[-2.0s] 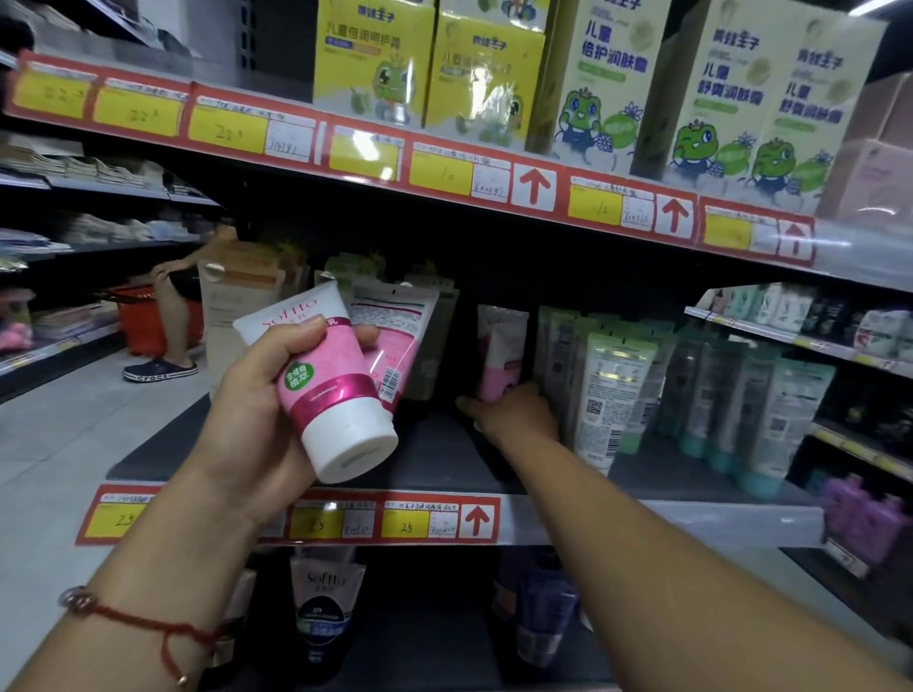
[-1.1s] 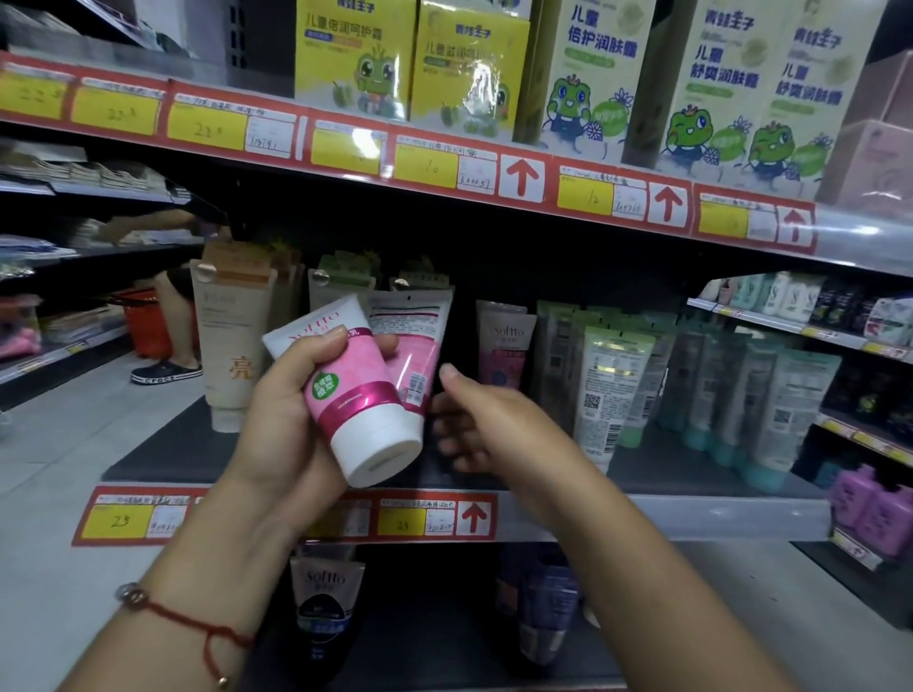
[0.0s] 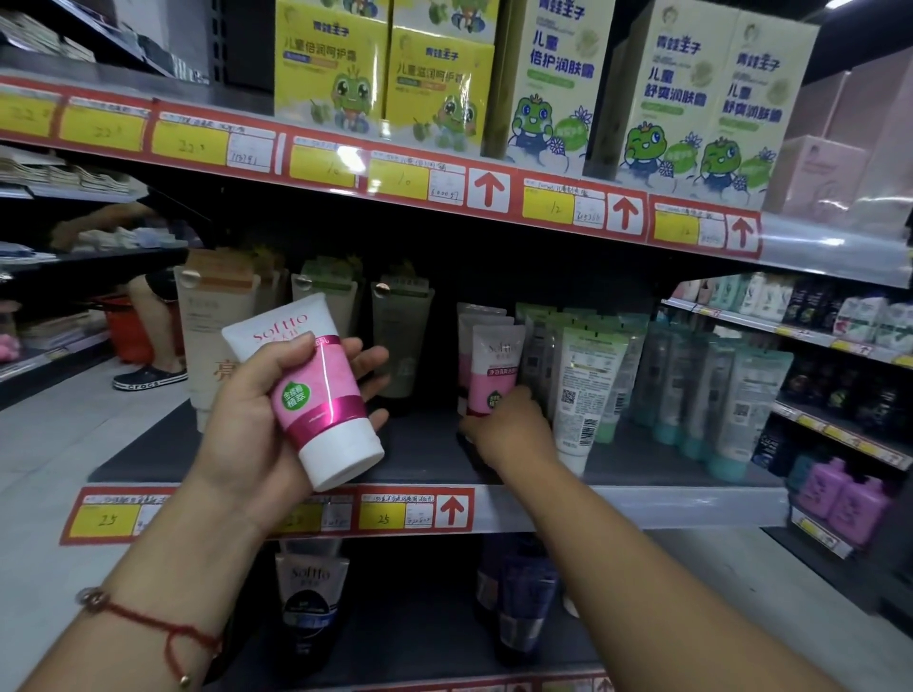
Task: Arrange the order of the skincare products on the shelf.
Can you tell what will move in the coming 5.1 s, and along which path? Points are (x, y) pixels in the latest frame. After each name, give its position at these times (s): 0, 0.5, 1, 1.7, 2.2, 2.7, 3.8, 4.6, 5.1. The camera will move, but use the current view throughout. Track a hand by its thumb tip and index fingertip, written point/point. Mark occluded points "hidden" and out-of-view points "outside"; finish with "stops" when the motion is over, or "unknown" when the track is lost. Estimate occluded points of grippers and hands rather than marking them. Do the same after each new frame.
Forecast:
pink and white Softto tube: (308, 390) (352, 395) (514, 381) (544, 395) (576, 380) stops
pink and white Softto tube: (494, 371) (491, 366) (513, 327) stops
white tube with lime green top: (583, 397) (583, 397) (583, 397) (577, 397) (571, 427) (494, 437) (504, 460) (497, 465) (438, 446)
white tube with lime green top: hidden hidden hidden hidden (630, 348) (587, 386) (617, 412) (622, 426) (557, 424)
white tube with lime green top: hidden hidden hidden hidden hidden hidden (555, 369) (599, 375) (581, 443)
left hand: (320, 341)/(360, 346) (373, 359)/(382, 348) (516, 405)/(501, 384) (509, 406)/(491, 363) (651, 443)/(638, 397) (579, 422)/(555, 415) (577, 433)/(597, 442) (561, 427)/(613, 444) (483, 387)/(546, 403)
right hand: (459, 423)/(501, 403) (446, 412)/(503, 389) (479, 439)/(499, 408) (587, 449)/(588, 413) (597, 459)/(598, 436) (563, 413)/(573, 416) (546, 413)/(563, 426) (593, 437)/(608, 430) (579, 386)/(563, 424)

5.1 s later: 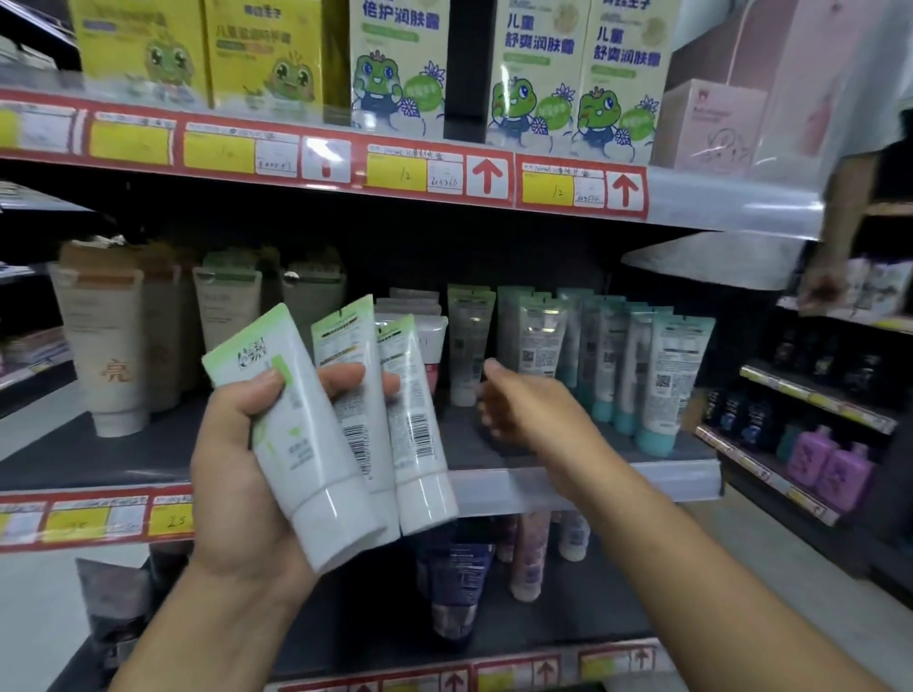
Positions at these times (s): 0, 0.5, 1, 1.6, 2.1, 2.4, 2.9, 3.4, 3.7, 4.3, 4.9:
white tube with lime green top: (295, 437) (288, 427) (291, 430) (286, 426) (304, 426) (316, 429) (280, 428) (283, 431) (266, 439) (305, 452) (302, 450)
white tube with lime green top: (357, 407) (353, 404) (359, 409) (353, 408) (369, 410) (374, 410) (352, 407) (353, 407) (350, 405) (465, 381) (487, 365)
white tube with lime green top: (415, 425) (402, 424) (410, 425) (404, 426) (417, 426) (448, 417) (487, 353) (481, 348) (478, 350) (465, 342) (443, 330)
left hand: (295, 371)/(378, 385) (302, 380)/(381, 395) (308, 378)/(385, 397) (303, 379)/(382, 398) (316, 378)/(393, 397) (325, 379)/(398, 393) (295, 380)/(373, 393) (299, 378)/(373, 395) (300, 380)/(376, 394) (328, 381)/(396, 407) (323, 385)/(382, 411)
right hand: (479, 366)/(468, 406) (451, 367)/(474, 379) (441, 403)/(475, 405) (459, 400)/(489, 395) (452, 386)/(469, 430) (450, 468)/(424, 469) (445, 401)/(496, 385) (457, 397)/(489, 393) (463, 373)/(499, 372) (452, 436)/(434, 422) (463, 421)/(496, 402)

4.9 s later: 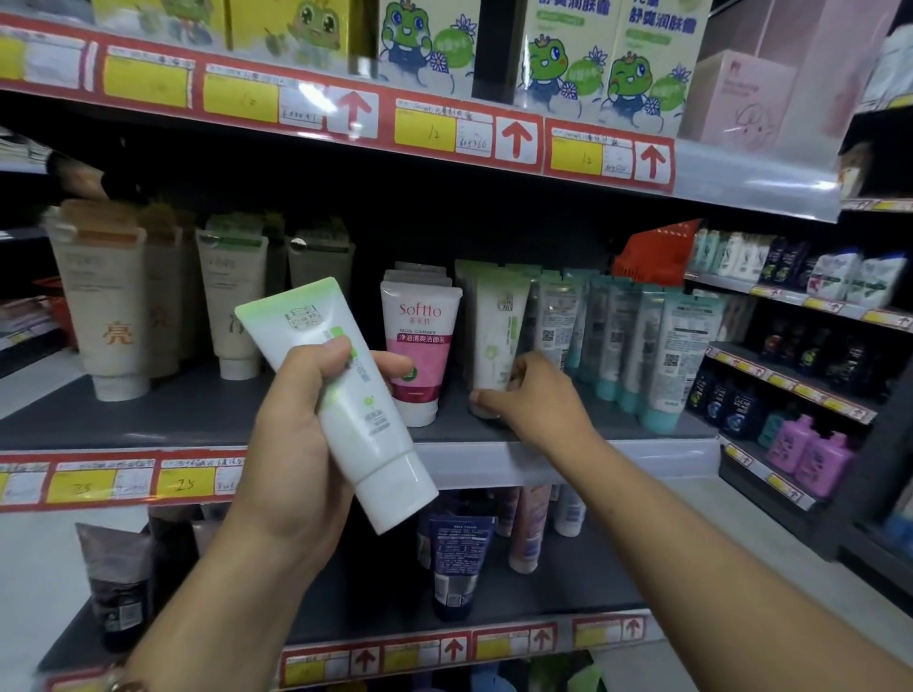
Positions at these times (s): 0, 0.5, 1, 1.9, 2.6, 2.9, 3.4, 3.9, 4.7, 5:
white tube with lime green top: (341, 402) (416, 397) (517, 348) stops
white tube with lime green top: (498, 340) (518, 272) stops
pale tube with green cap: (555, 325) (555, 325) (555, 325) (554, 330) (497, 393) (477, 386) (466, 387) (464, 380) (475, 382) (493, 380)
pale tube with green cap: hidden hidden hidden hidden (587, 322) (543, 314) (557, 317) (542, 324) (546, 314) (588, 321)
left hand: (345, 347)/(407, 374) (438, 366)/(447, 375) (533, 354)/(500, 354) (513, 456)/(502, 431) (535, 397)/(533, 392) (515, 382)/(506, 381) (507, 382)/(494, 376) (508, 388)/(485, 369) (516, 383)/(505, 371) (536, 380)/(552, 378)
right hand: (471, 394)/(505, 378) (442, 453)/(428, 435) (490, 413)/(510, 387) (523, 364)/(544, 371) (551, 406)/(529, 425) (514, 357)/(523, 367) (516, 359)/(546, 356) (512, 379)/(531, 377) (505, 366)/(536, 377) (564, 378)/(561, 403)

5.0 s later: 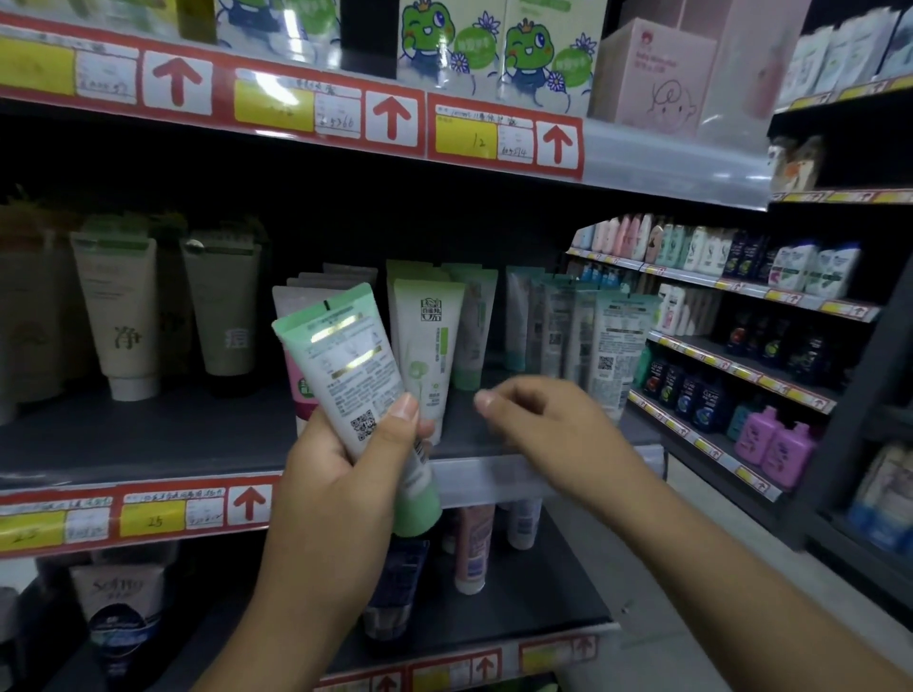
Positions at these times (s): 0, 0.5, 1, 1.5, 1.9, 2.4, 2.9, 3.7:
pale tube with green cap: (361, 402) (436, 414) (489, 342) (482, 339) (484, 331) (491, 306) stops
white tube with teal cap: (618, 354) (618, 354) (618, 354) (618, 354) (618, 354) (618, 354) (641, 359) (520, 399)
left hand: (409, 401)/(437, 396) (461, 418)/(473, 425) (371, 570)/(372, 539) (367, 574)/(373, 527) (364, 561)/(370, 518) (422, 564)/(423, 525) (517, 453)/(533, 435) (543, 396)/(541, 386)
right hand: (478, 390)/(477, 417) (456, 495)/(429, 467) (461, 377)/(479, 374) (455, 395)/(489, 401) (450, 383)/(485, 387) (555, 403)/(579, 377) (589, 390)/(609, 383) (558, 381)/(584, 367)

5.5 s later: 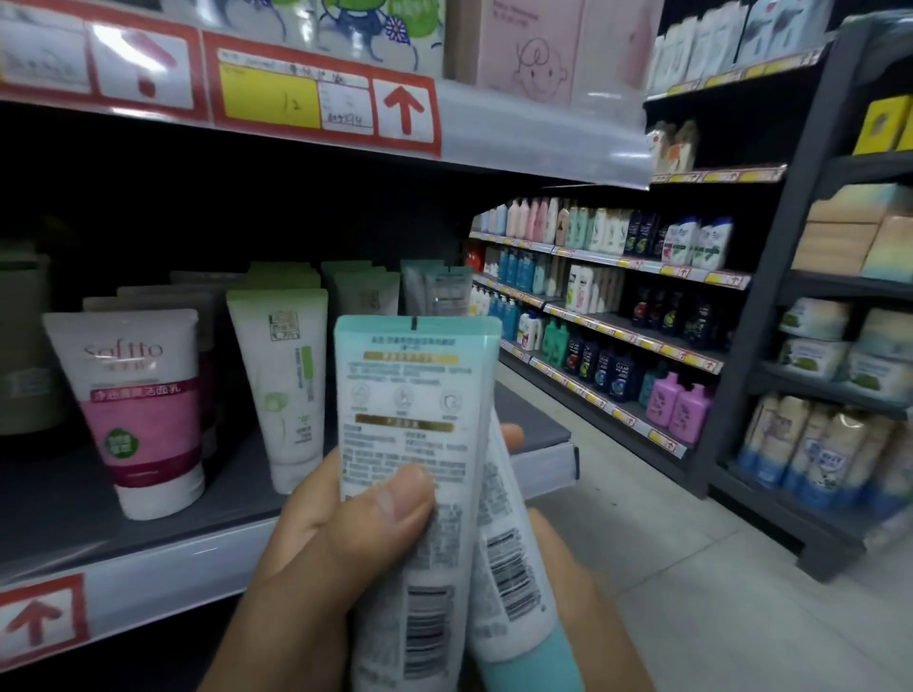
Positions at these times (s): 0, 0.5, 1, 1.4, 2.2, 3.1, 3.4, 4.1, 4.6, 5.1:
white tube with teal cap: hidden hidden hidden (243, 472) (272, 451) hidden hidden (243, 495) (295, 481) (284, 482)
white tube with teal cap: hidden hidden hidden (374, 482) (398, 464) hidden hidden (396, 500) (457, 369) (479, 340)
white tube with teal cap: hidden hidden hidden (355, 615) (382, 598) (463, 339) (464, 337) (450, 330) stops
white tube with teal cap: (448, 291) (449, 300) (451, 311) (453, 322) (431, 326) (423, 325) (423, 325) (423, 325) hidden hidden

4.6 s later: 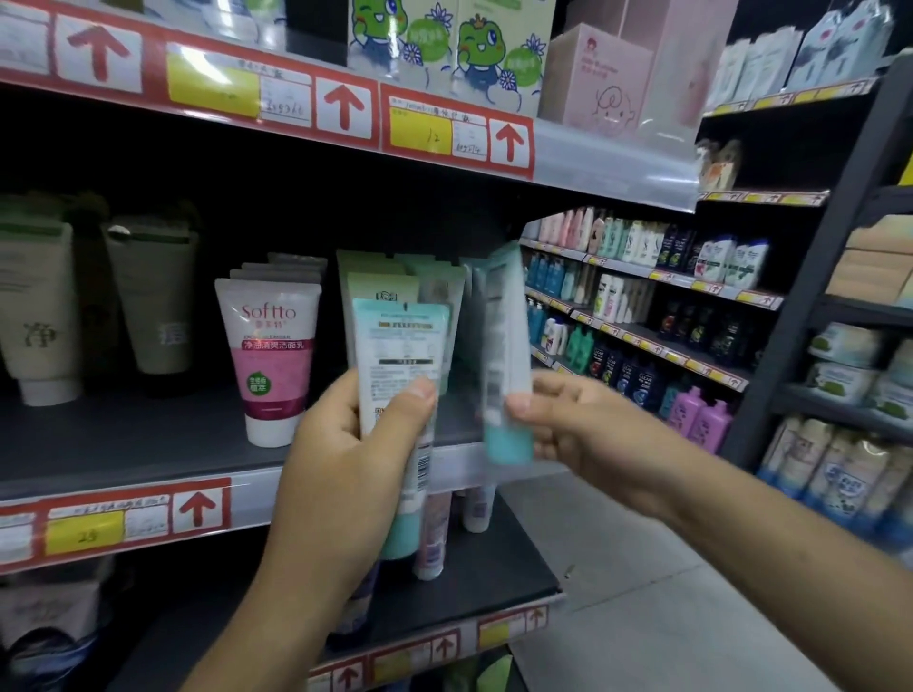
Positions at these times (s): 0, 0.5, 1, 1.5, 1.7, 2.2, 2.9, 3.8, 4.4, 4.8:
white tube with teal cap: (399, 421) (390, 421) (405, 432) (463, 462) (444, 423) (522, 345) (539, 340) (540, 366) stops
white tube with teal cap: (505, 357) (519, 335) (512, 329) stops
left hand: (428, 379)/(444, 372) (410, 394)/(423, 381) (428, 390)/(439, 382) (489, 414)/(515, 433) (466, 428)/(483, 429) (439, 572)/(425, 545) (457, 592)/(445, 561) (440, 654)/(435, 644) (446, 625)/(442, 602) (441, 624)/(427, 628)
right hand: (496, 409)/(484, 404) (485, 378)/(524, 377) (494, 369)/(519, 341) (477, 539)/(403, 516) (496, 499)/(445, 475) (507, 392)/(537, 373) (505, 399)/(535, 366) (486, 528)/(503, 507) (463, 519)/(475, 508) (473, 545)/(492, 510)

